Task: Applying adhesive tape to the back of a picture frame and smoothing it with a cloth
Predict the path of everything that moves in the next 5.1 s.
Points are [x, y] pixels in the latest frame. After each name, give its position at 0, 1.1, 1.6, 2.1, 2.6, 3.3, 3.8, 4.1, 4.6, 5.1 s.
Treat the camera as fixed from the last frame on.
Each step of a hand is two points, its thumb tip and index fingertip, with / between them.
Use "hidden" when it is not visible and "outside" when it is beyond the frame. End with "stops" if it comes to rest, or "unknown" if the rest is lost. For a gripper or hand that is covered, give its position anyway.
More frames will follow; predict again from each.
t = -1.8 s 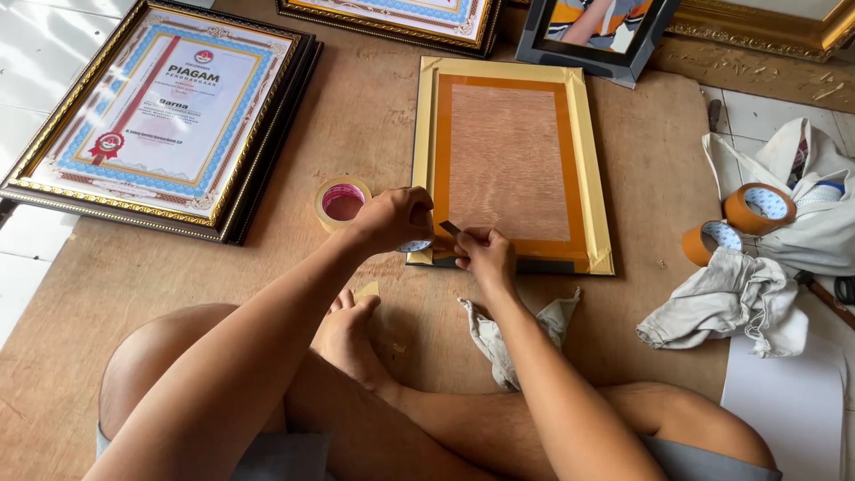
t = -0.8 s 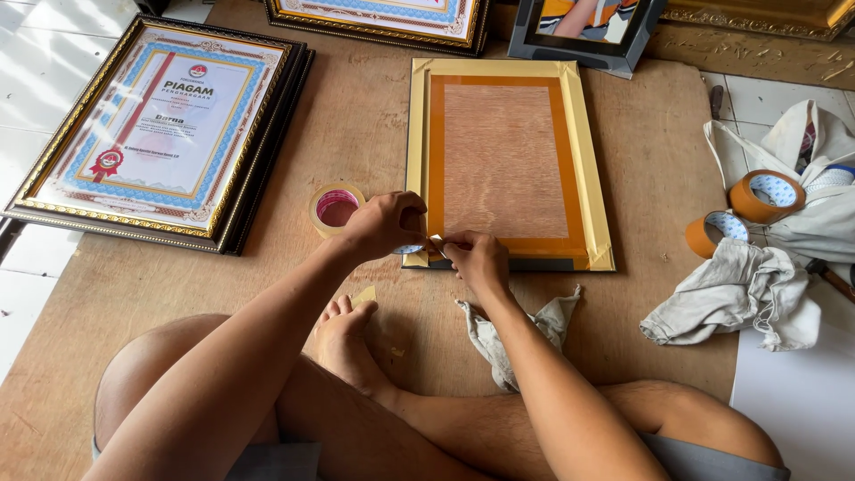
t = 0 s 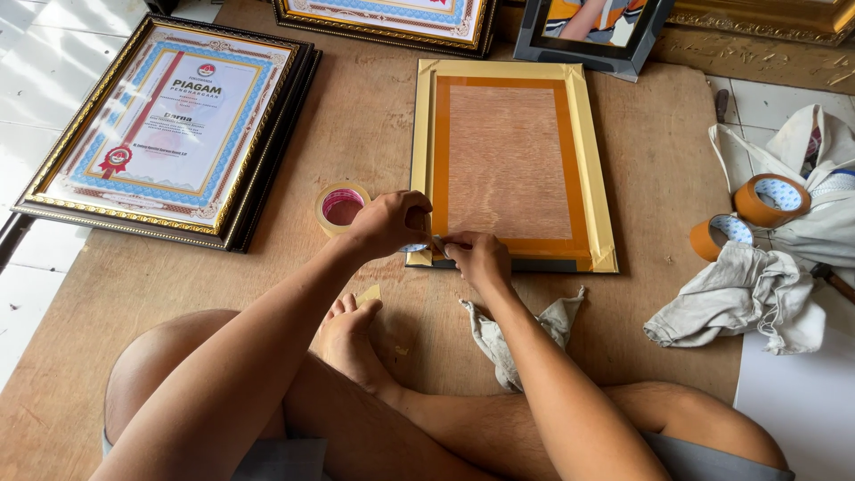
thin brown tape roll with white-blue core: [415, 239] [413, 239] [412, 239] [413, 239] [411, 215] [444, 240] [431, 293] [434, 310] stops
yellow tape roll with pink core: [342, 208] [342, 208] [342, 208] [342, 208] [342, 208] [342, 208] [342, 208] [345, 208] [404, 262] [397, 283]
small metal cutter blade: [440, 246] [445, 258] [445, 261] [445, 260] [442, 271] [442, 316] [442, 316] hidden hidden hidden
left hand: [428, 242]/[427, 212] [426, 240]/[424, 213] [428, 242]/[424, 214] [427, 242]/[425, 213] [422, 232]/[420, 198] [445, 284]/[448, 259] [419, 227]/[396, 210] [360, 233]/[349, 220] [428, 253]/[421, 250] [434, 277]/[423, 264]
right hand: [447, 249]/[447, 240] [449, 257]/[446, 250] [449, 260]/[446, 254] [450, 260]/[447, 253] [449, 263]/[447, 263] [459, 237]/[447, 219] [439, 266]/[428, 254] [435, 280]/[431, 279] [442, 251]/[458, 231] [464, 254]/[474, 247]

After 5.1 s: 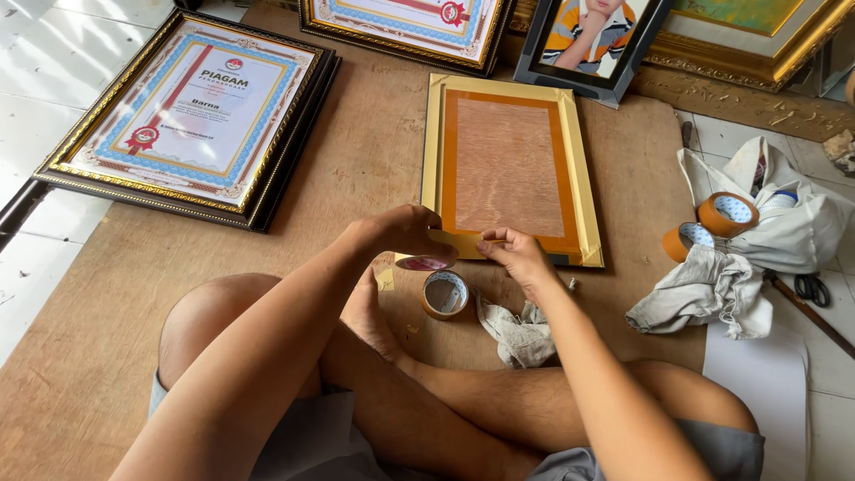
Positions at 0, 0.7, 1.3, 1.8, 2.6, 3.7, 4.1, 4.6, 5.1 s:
yellow tape roll with pink core: [423, 255] [386, 240] [399, 239] [398, 240] [397, 240] [381, 229] stops
small off-white rag: [521, 331] [521, 331] [521, 331] [521, 331] [521, 331] [521, 331] [524, 330] [512, 309] [536, 310]
left hand: [452, 255]/[439, 246] [429, 238]/[392, 224] [432, 239]/[407, 228] stops
right hand: [476, 239]/[483, 235] [577, 244]/[582, 238] [578, 251]/[580, 251] [575, 250]/[578, 251] [581, 255]/[583, 251] [588, 268]/[610, 249] [542, 302]/[539, 295] [527, 299]/[521, 263] [553, 292]/[551, 260]

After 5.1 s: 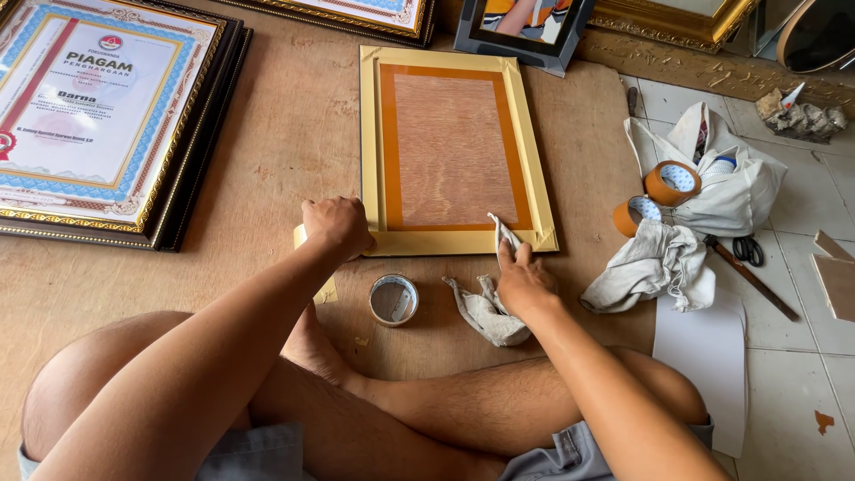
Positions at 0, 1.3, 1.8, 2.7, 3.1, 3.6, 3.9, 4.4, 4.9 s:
small off-white rag: [493, 306] [442, 269] [484, 308] [450, 271] [450, 272] [455, 274] [473, 278] [531, 307] [464, 277]
right hand: [510, 283]/[506, 249] [405, 267]/[383, 240] [500, 272]/[492, 246] [404, 256]/[377, 245] [418, 273]/[396, 263] [420, 282]/[387, 255] [441, 284]/[426, 248] [542, 268]/[539, 235] [425, 257]/[404, 249]

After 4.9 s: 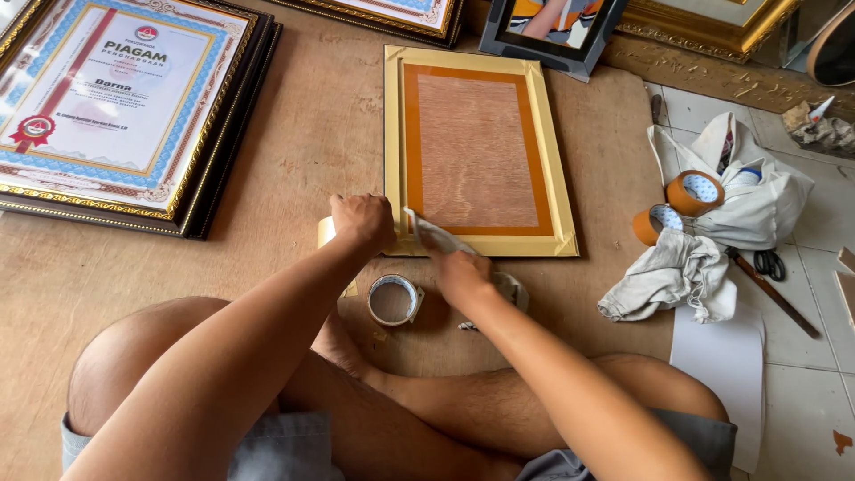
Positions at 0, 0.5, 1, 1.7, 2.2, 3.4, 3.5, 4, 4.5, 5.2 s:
yellow tape roll with pink core: [334, 232] [333, 233] [334, 232] [333, 234] [333, 233] [333, 232] [334, 232] [370, 246] stops
small metal cutter blade: hidden hidden hidden hidden hidden hidden hidden hidden [421, 300] [430, 245]
small off-white rag: [481, 277] [475, 280] [476, 280] [535, 293] [526, 288] [463, 280] [471, 283] [494, 281] stops
left hand: [381, 231]/[377, 225] [382, 231]/[375, 230] [385, 226]/[378, 226] [386, 232]/[374, 227] [384, 236]/[375, 230] [384, 231]/[375, 227] [384, 226]/[377, 224] [412, 227]/[386, 217] [411, 222]/[401, 218] [406, 220]/[403, 219]
right hand: [445, 255]/[423, 246] [446, 266]/[414, 254] [409, 259]/[416, 260] [553, 267]/[533, 236] [538, 260]/[524, 241] [433, 293]/[438, 272] [456, 264]/[464, 270] [436, 311]/[419, 284] [433, 307]/[430, 302] [431, 245]/[439, 232]

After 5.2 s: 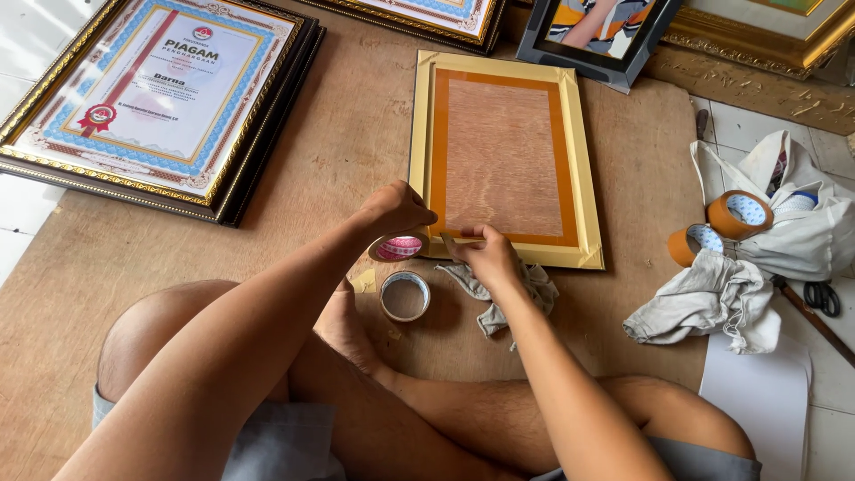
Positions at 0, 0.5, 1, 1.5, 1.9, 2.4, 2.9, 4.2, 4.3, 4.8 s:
yellow tape roll with pink core: [398, 246] [400, 245] [397, 244] [396, 244] [396, 244] [395, 244] [393, 243] [379, 209] [367, 192] [325, 219]
small metal cutter blade: [452, 247] [442, 240] [436, 239] [436, 244] [436, 246] [438, 252] [439, 254] [438, 274] [436, 279] [440, 283]
left hand: [430, 221]/[427, 219] [429, 218]/[428, 219] [424, 221]/[424, 219] [426, 222]/[425, 218] [428, 222]/[426, 218] [427, 222]/[426, 218] [428, 222]/[425, 216] [406, 198]/[403, 186] [382, 187]/[377, 162] [368, 220]/[360, 205]
right hand: [453, 247]/[463, 235] [438, 245]/[440, 236] [440, 242]/[439, 234] [438, 247]/[439, 236] [440, 249]/[441, 238] [439, 248]/[441, 238] [439, 250]/[441, 239] [442, 277]/[435, 264] [443, 281]/[438, 273] [448, 266]/[439, 256]

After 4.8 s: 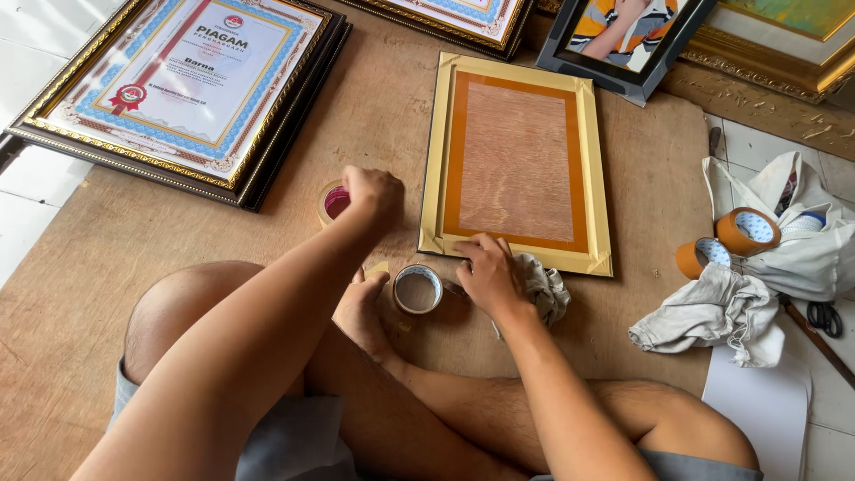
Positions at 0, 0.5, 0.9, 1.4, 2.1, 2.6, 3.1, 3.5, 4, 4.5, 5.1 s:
small off-white rag: [538, 289] [538, 289] [538, 289] [544, 285] [483, 274] [542, 285] [516, 277] [523, 269] [550, 292] [529, 286] [584, 297]
left hand: [385, 213]/[378, 198] [411, 254]/[431, 238] [408, 253]/[432, 240] [413, 252]/[437, 241] [408, 251]/[433, 222] [407, 256]/[443, 234] [409, 257]/[442, 234] [420, 244]/[440, 224] [411, 245]/[437, 215] stops
right hand: [461, 263]/[453, 253] [463, 270]/[443, 241] [478, 262]/[457, 236] [547, 257]/[552, 257] [453, 263]/[438, 241] [557, 264]/[551, 238] [463, 260]/[451, 246] [513, 274]/[511, 250] [498, 294]/[493, 259] [490, 284]/[487, 256] [591, 292]/[594, 267]

